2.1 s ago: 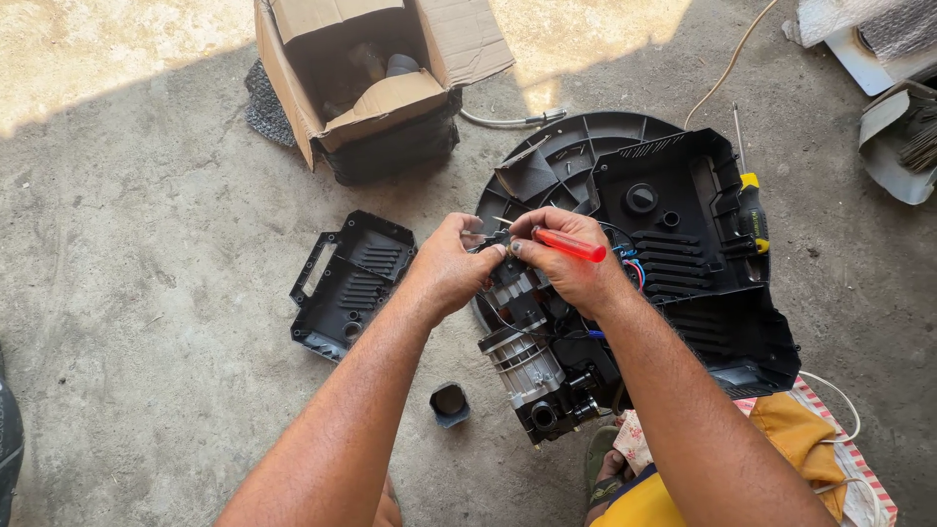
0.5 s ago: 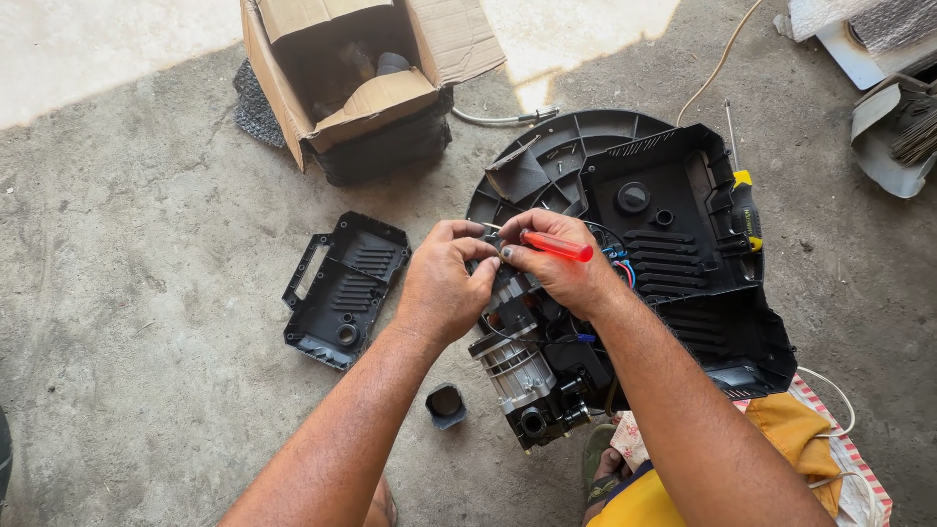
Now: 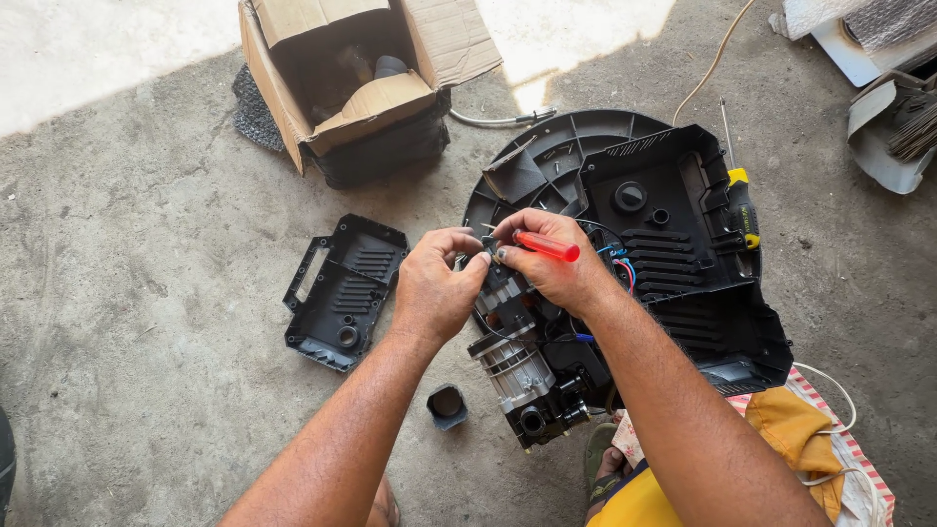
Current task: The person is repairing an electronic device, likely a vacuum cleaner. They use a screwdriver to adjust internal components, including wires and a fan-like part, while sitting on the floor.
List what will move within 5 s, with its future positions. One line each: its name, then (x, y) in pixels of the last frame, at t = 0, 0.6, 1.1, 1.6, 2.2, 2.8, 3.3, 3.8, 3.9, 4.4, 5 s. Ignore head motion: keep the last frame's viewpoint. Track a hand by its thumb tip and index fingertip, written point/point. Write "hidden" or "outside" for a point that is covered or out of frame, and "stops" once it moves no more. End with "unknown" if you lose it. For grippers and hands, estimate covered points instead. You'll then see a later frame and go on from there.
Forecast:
red-handled screwdriver: (537, 243) (539, 240) (541, 239) (538, 239) (533, 242) (589, 275) (531, 348) (530, 351) (530, 350) (521, 339) (520, 341)
left hand: (482, 260)/(479, 251) (491, 260)/(486, 259) (490, 258)/(488, 258) (490, 254)/(490, 256) (494, 255)/(453, 234) (506, 239)/(484, 247) (522, 225)/(511, 221) (522, 228)/(512, 219) (521, 227)/(512, 221) (521, 227)/(506, 223) (519, 230)/(502, 226)
right hand: (500, 254)/(494, 241) (501, 254)/(497, 239) (503, 253)/(498, 238) (500, 250)/(497, 239) (498, 252)/(495, 243) (540, 257)/(534, 247) (510, 325)/(496, 302) (527, 341)/(489, 314) (526, 342)/(484, 314) (527, 338)/(498, 310) (526, 337)/(496, 309)

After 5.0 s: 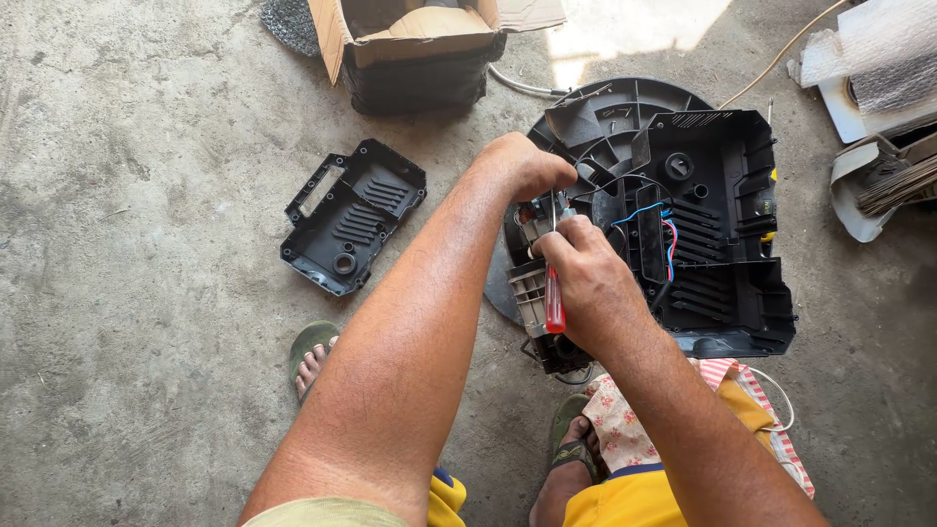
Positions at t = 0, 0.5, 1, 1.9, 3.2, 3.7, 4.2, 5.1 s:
red-handled screwdriver: (555, 281) (572, 275) (571, 283) (560, 278) (569, 279) (652, 226) (632, 229) (623, 225)
left hand: (567, 187)/(544, 185) (564, 181)/(538, 179) (563, 183)/(541, 181) (571, 179)/(544, 176) (564, 183)/(535, 181) (545, 198)/(514, 184) (533, 204)/(512, 185) (532, 203)/(517, 186)
right hand: (559, 280)/(542, 247) (555, 262)/(549, 231) (559, 271)/(540, 241) (561, 283)/(542, 241) (562, 282)/(540, 244) (608, 214)/(592, 205) (589, 218)/(570, 210) (585, 220)/(566, 214)

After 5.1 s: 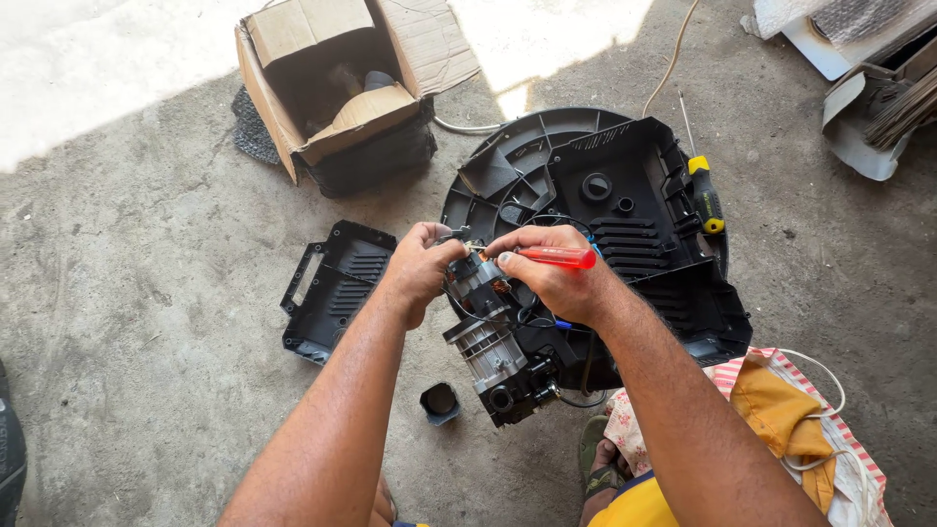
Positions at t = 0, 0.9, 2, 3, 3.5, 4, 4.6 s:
red-handled screwdriver: (545, 255) (549, 255) (570, 268) hidden hidden hidden hidden
right hand: (503, 262)/(489, 258) (506, 262)/(492, 257) (518, 258)/(511, 252) (515, 257)/(502, 232) (495, 266)/(486, 243) (496, 271)/(485, 258) (499, 263)/(491, 257)

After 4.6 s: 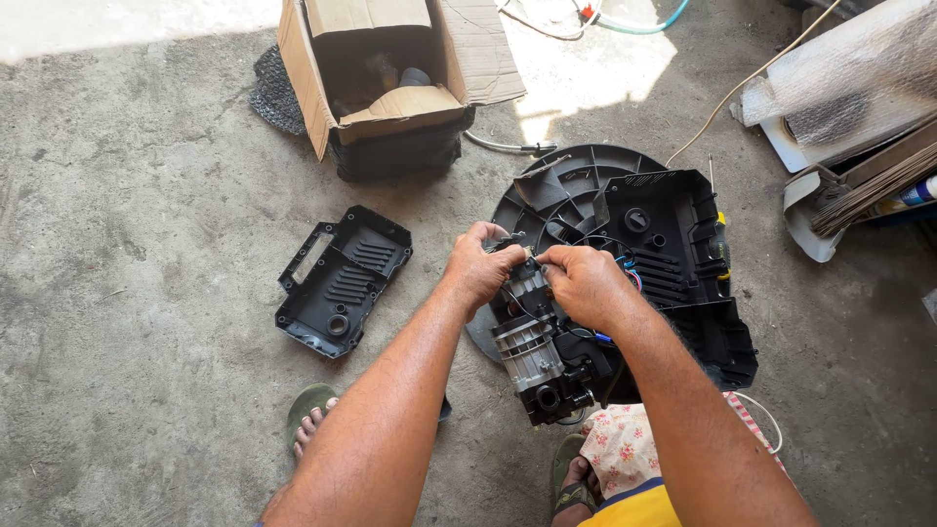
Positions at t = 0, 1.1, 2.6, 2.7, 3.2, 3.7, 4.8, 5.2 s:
red-handled screwdriver: hidden hidden (580, 141) (577, 133) (569, 130) (559, 155) (541, 149) (540, 152)
right hand: (549, 270)/(537, 264) (546, 258)/(536, 258) (546, 199)/(538, 168) (544, 194)/(542, 161) (566, 152)/(543, 137) (548, 170)/(538, 174) (544, 159)/(519, 163) (540, 159)/(521, 168)

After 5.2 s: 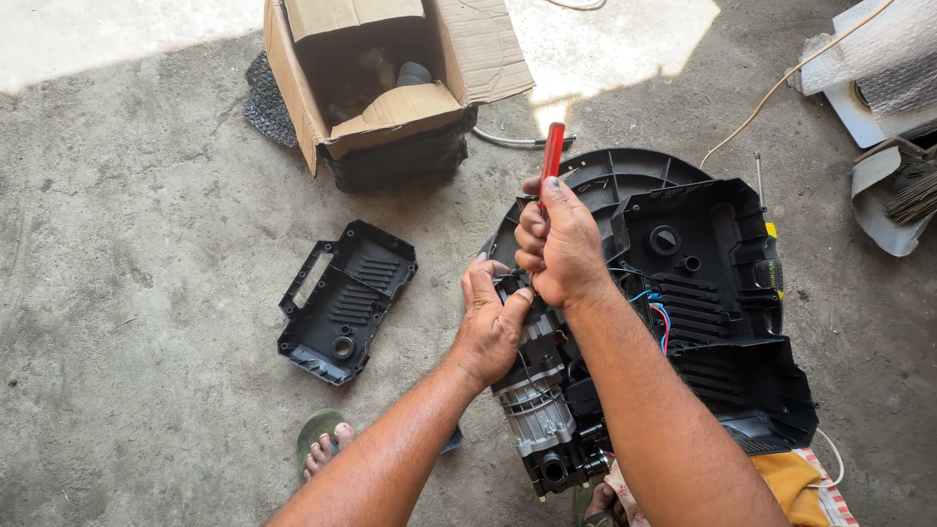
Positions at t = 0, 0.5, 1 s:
right hand: (551, 181)/(529, 190) (545, 182)/(520, 202) (560, 198)/(533, 220)

